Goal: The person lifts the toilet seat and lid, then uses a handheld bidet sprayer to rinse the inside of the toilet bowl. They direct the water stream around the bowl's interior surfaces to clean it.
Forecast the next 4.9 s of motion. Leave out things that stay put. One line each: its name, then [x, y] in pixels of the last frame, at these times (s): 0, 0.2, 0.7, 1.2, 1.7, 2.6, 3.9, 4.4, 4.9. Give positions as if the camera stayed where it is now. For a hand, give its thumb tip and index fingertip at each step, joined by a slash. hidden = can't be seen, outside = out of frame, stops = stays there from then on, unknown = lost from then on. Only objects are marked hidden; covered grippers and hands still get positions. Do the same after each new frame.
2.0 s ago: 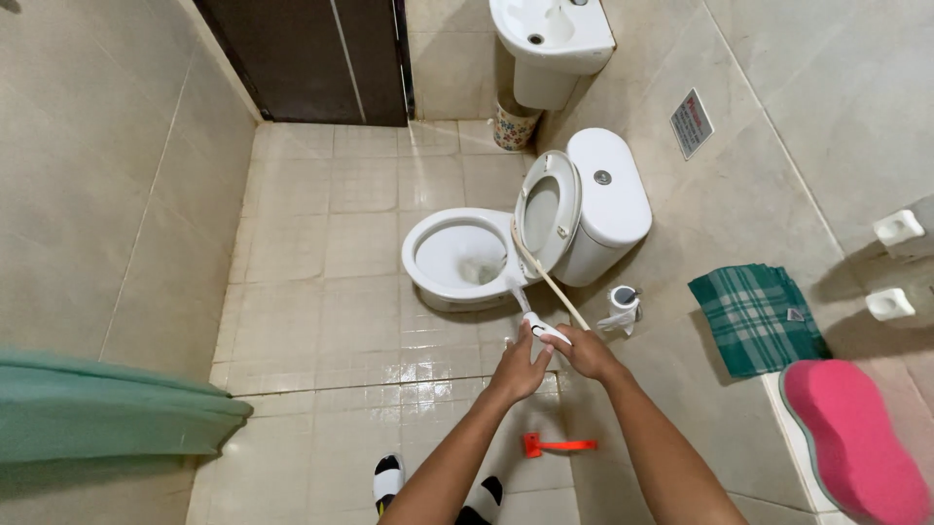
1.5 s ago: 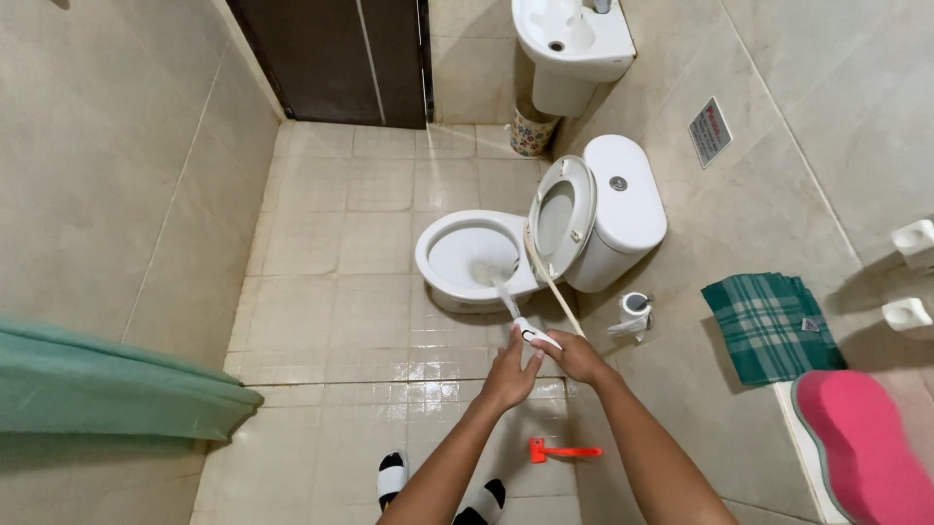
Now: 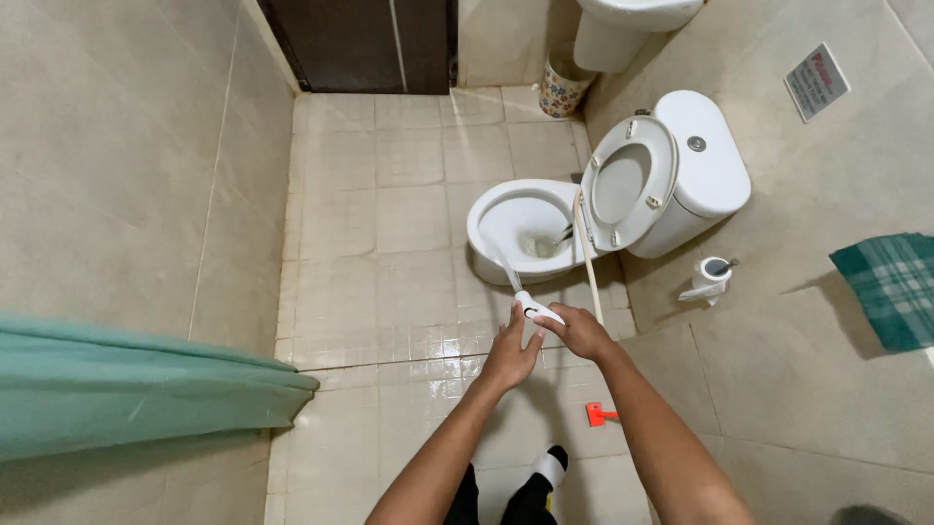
white handheld bidet sprayer: [536, 311] [544, 313] [581, 312] [623, 314] [646, 309] [613, 298] [549, 301] [582, 299] [623, 302]
left hand: [542, 333]/[515, 299] [550, 334]/[524, 301] [588, 333]/[561, 300] [635, 336]/[602, 302] [661, 328]/[625, 296] [625, 315]/[591, 283] [555, 323]/[527, 292] [590, 320]/[561, 286] [637, 325]/[604, 289]
right hand: [536, 320]/[545, 323] [545, 323]/[553, 325] [581, 323]/[584, 321] [627, 327]/[624, 320] [649, 322]/[644, 320] [615, 310]/[613, 310] [548, 314]/[556, 308] [583, 311]/[588, 307] [624, 317]/[625, 315]

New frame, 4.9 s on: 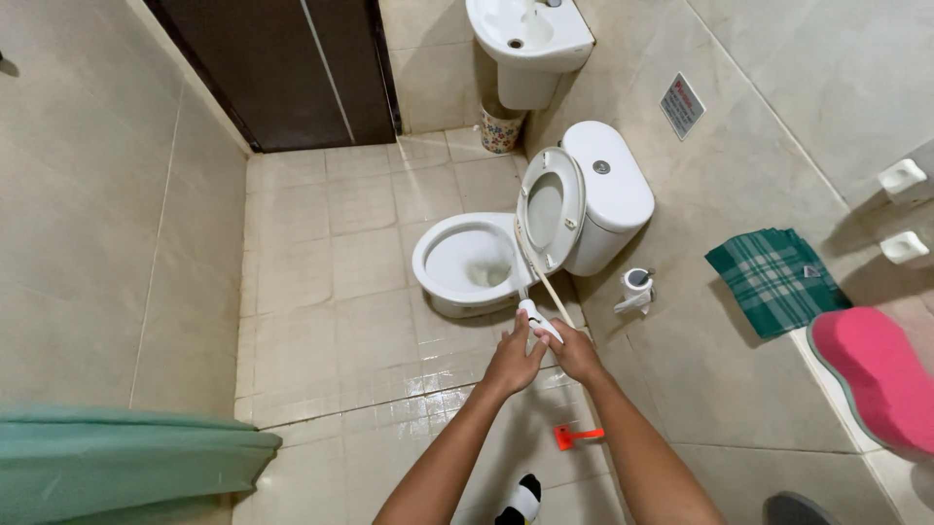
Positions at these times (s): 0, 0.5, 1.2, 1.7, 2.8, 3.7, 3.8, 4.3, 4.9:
white handheld bidet sprayer: [537, 319] [516, 313] [453, 318] [466, 323] [546, 320] [511, 329] [502, 331] [464, 327] [493, 313]
left hand: [547, 339]/[520, 309] [525, 332]/[498, 302] [464, 338]/[433, 311] [476, 343]/[448, 316] [558, 340]/[528, 311] [522, 346]/[492, 320] [513, 347]/[484, 321] [474, 348]/[445, 321] [502, 336]/[475, 304]
right hand: [539, 333]/[543, 331] [519, 325]/[519, 322] [459, 327]/[463, 325] [471, 333]/[480, 332] [551, 330]/[553, 325] [515, 336]/[522, 340] [506, 338]/[514, 342] [469, 336]/[475, 334] [497, 327]/[498, 320]

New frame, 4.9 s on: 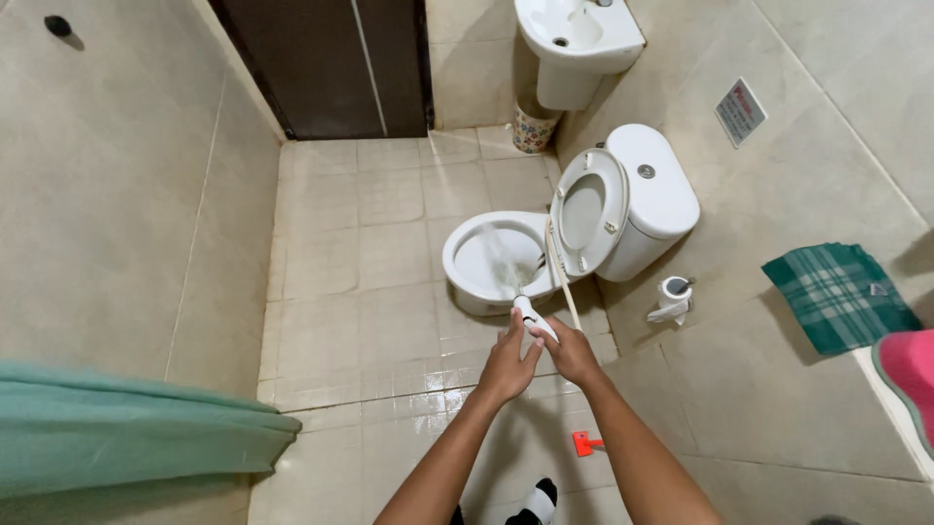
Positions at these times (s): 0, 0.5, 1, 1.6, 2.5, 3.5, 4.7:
white handheld bidet sprayer: [533, 318] [592, 318] [632, 288] [644, 270] [617, 308] [567, 288] [594, 271]
left hand: [542, 342]/[514, 307] [602, 342]/[579, 306] [648, 315]/[626, 276] [667, 292]/[641, 257] [636, 326]/[615, 291] [573, 311]/[557, 275] [605, 286]/[583, 256]
right hand: [536, 332]/[536, 325] [592, 337]/[592, 330] [628, 311]/[621, 303] [652, 286]/[633, 281] [619, 325]/[603, 323] [568, 310]/[564, 300] [595, 286]/[589, 282]

